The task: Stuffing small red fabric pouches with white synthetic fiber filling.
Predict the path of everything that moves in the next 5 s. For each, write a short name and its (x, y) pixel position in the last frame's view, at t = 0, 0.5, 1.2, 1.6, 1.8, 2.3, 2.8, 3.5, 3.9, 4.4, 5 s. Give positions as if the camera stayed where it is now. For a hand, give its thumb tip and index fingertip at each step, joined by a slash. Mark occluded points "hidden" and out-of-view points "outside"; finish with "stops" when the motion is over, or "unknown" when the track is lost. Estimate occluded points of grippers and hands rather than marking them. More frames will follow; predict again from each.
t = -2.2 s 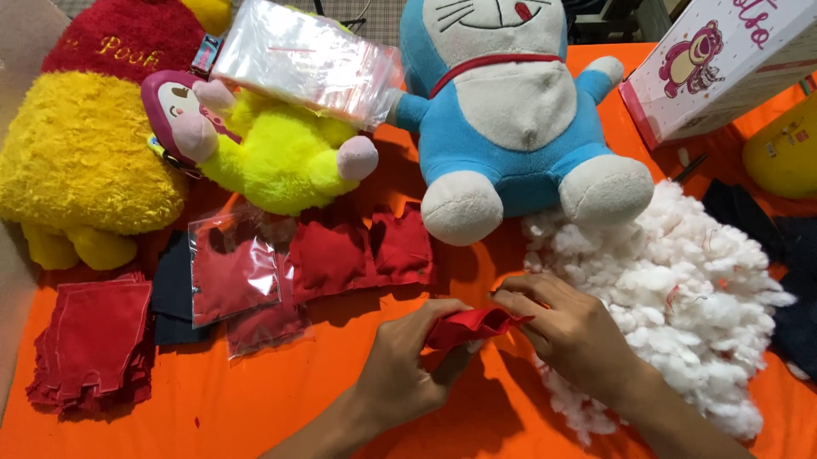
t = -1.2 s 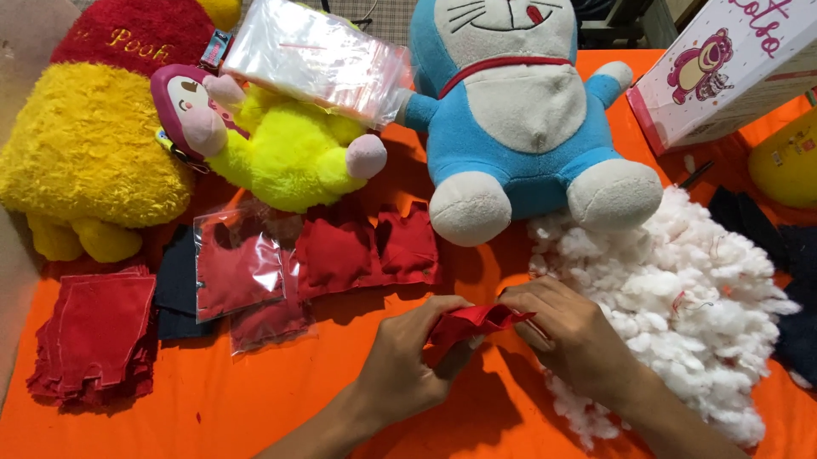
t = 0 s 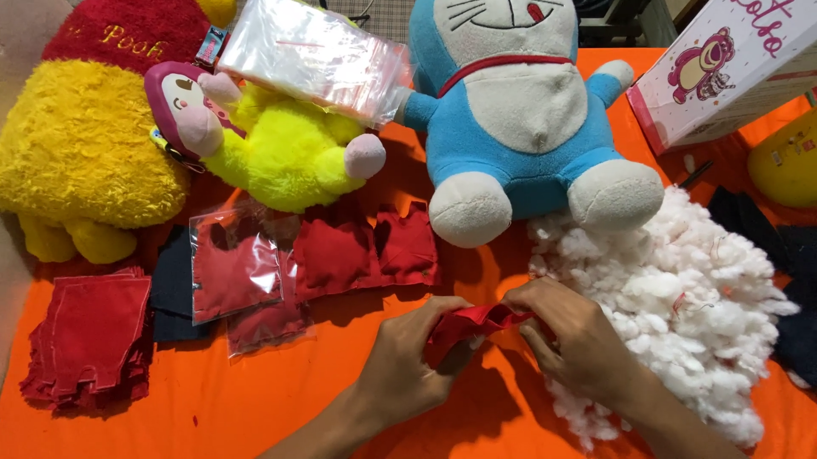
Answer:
small red fabric pouch: (470, 324) (467, 325) (464, 318) (461, 312) (459, 311) (466, 324) (466, 331) (484, 334) (481, 335) (483, 338) (486, 341)
left hand: (484, 344)/(476, 309) (482, 343)/(475, 310) (477, 333)/(470, 311) (472, 329)/(464, 307) (470, 327)/(460, 311) (481, 341)/(472, 326) (481, 348)/(477, 316) (476, 345)/(480, 314) (474, 349)/(485, 318) (470, 352)/(483, 319) (477, 353)/(486, 326)
right hand: (519, 318)/(505, 304) (509, 324)/(511, 308) (536, 320)/(502, 284) (541, 309)/(508, 286) (541, 297)/(514, 272) (531, 335)/(517, 308) (516, 340)/(506, 320) (506, 359)/(491, 337) (510, 351)/(511, 334) (502, 360)/(484, 342) (516, 354)/(496, 343)

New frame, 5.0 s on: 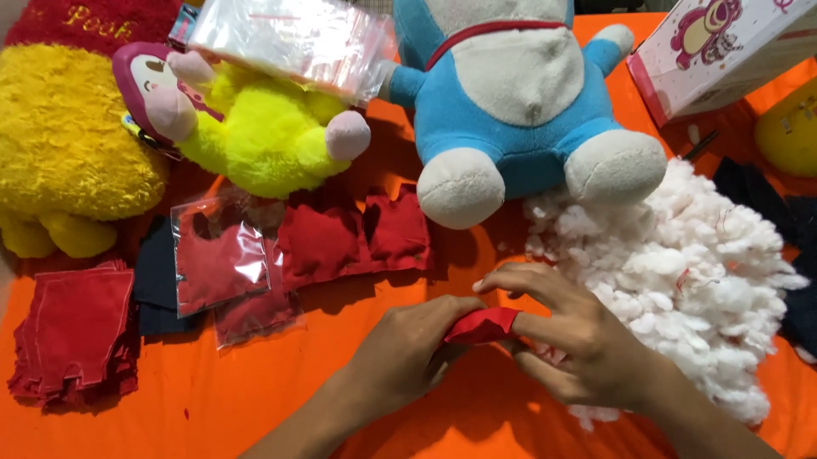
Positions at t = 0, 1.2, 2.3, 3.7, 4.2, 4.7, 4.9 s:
small red fabric pouch: (480, 325) (469, 317) (468, 316) (467, 309) (466, 315) stops
tuft of white fiber filling: hidden hidden hidden (521, 261) (510, 305) (502, 310) (505, 322)
left hand: (472, 338)/(481, 310) (477, 331)/(477, 307) (477, 330)/(474, 305) (471, 323)/(469, 302) (484, 334)/(480, 292) (473, 331)/(477, 298) (470, 327)/(472, 296)
right hand: (511, 338)/(490, 327) (563, 287)/(529, 259) (562, 275)/(530, 259) (531, 273)/(529, 264) (508, 326)/(521, 316) (512, 326)/(508, 314) (521, 336)/(515, 327)

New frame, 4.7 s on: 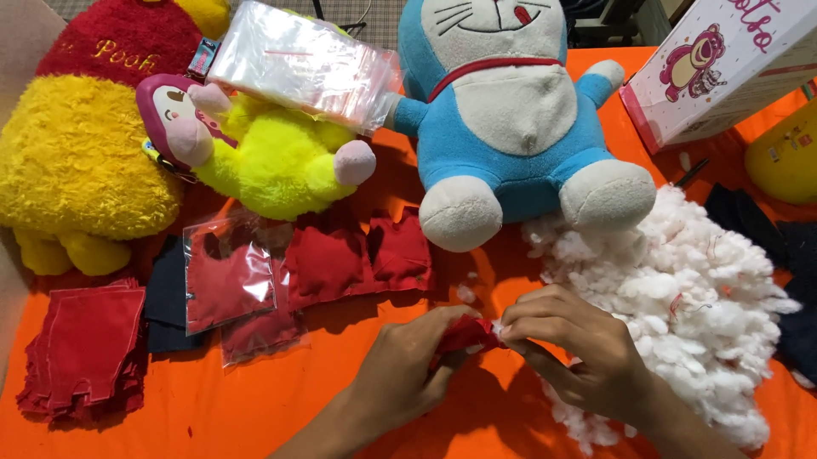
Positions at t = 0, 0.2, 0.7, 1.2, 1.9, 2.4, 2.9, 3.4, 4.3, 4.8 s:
small red fabric pouch: (466, 335) (466, 335) (467, 337) (471, 336) (470, 336) (463, 340) (471, 343) (474, 346) (478, 349) (480, 352)
left hand: (471, 351)/(475, 318) (469, 346)/(470, 316) (475, 350)/(476, 319) (478, 351)/(477, 317) (483, 351)/(477, 316) (478, 352)/(476, 316) (487, 363)/(483, 324) (478, 354)/(485, 329) (482, 361)/(486, 336) (484, 362)/(488, 336)
right hand: (509, 345)/(504, 334) (517, 356)/(511, 347) (516, 349)/(508, 339) (512, 338)/(509, 326) (507, 337)/(501, 325) (499, 368)/(493, 329) (509, 347)/(499, 336) (490, 374)/(491, 361) (499, 388)/(503, 367) (494, 403)/(511, 377)

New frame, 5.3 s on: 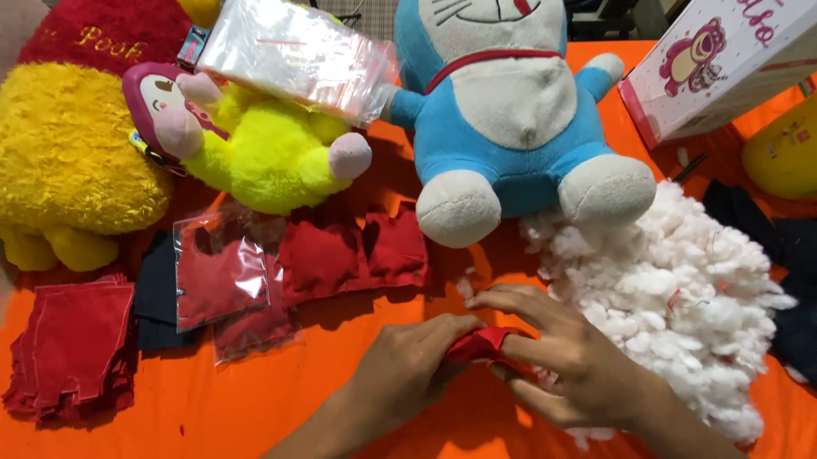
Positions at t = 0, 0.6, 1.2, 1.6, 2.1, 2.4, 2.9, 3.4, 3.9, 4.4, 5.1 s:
small red fabric pouch: (479, 344) (479, 346) (463, 325) (456, 319) (461, 321) (460, 320) (458, 324) (460, 326) (460, 323) (460, 323) (464, 334)
left hand: (476, 353)/(479, 325) (479, 353)/(481, 323) (463, 339)/(459, 302) (463, 338)/(461, 291) (465, 342)/(463, 295) (466, 340)/(463, 297) (467, 341)/(466, 299) (466, 341)/(465, 302) (466, 342)/(465, 301) (463, 341)/(463, 301) (473, 348)/(471, 311)
right hand: (505, 369)/(486, 351) (488, 347)/(498, 339) (540, 327)/(541, 309) (513, 313)/(502, 287) (567, 305)/(526, 278) (517, 318)/(494, 301) (513, 308)/(508, 290) (520, 302)/(508, 284) (504, 327)/(493, 305) (533, 306)/(522, 291) (520, 330)/(515, 316)

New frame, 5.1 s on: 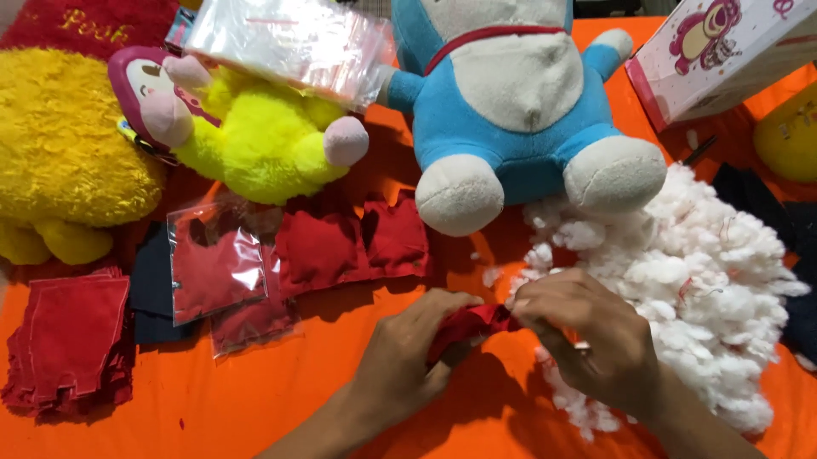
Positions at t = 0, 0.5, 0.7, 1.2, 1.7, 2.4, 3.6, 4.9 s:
small red fabric pouch: (467, 325) (466, 329) (466, 333) (470, 336) (476, 335) (482, 336) (475, 328) (463, 313)
left hand: (477, 339)/(475, 302) (469, 339)/(475, 305) (469, 341)/(479, 306) (473, 346)/(481, 326) (474, 340)/(484, 322) (479, 342)/(492, 315) (484, 337)/(480, 316) (468, 326)/(472, 302)
right hand: (527, 322)/(521, 307) (509, 336)/(506, 318) (497, 351)/(491, 324) (499, 351)/(499, 334) (509, 344)/(503, 335) (506, 358)/(521, 345) (515, 301)/(504, 273) (528, 318)/(527, 300)

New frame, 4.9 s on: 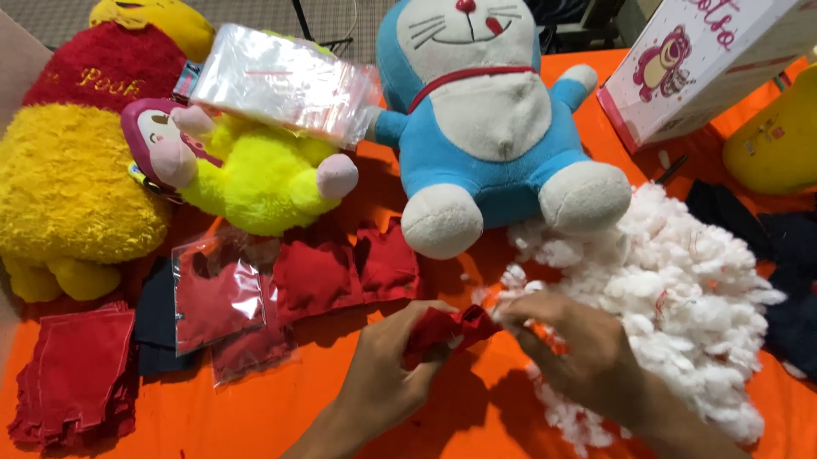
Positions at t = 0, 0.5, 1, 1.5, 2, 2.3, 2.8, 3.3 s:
small red fabric pouch: (448, 329) (446, 340) (455, 335) (453, 342) stops
tuft of white fiber filling: (498, 312) (480, 341) (491, 328) (488, 345) (490, 329) (487, 325) hidden hidden
left hand: (453, 341)/(456, 318) (456, 351)/(463, 326) (451, 348)/(462, 317) (464, 356)/(459, 331) (470, 360)/(457, 328) (469, 356)/(458, 324) (463, 351)/(456, 324) (474, 365)/(464, 330)
right hand: (507, 331)/(505, 313) (491, 352)/(483, 342) (511, 336)/(502, 328) (510, 350)/(503, 344) (512, 334)/(497, 321) (501, 335)/(489, 320) (493, 352)/(479, 332) (497, 341)/(479, 339)

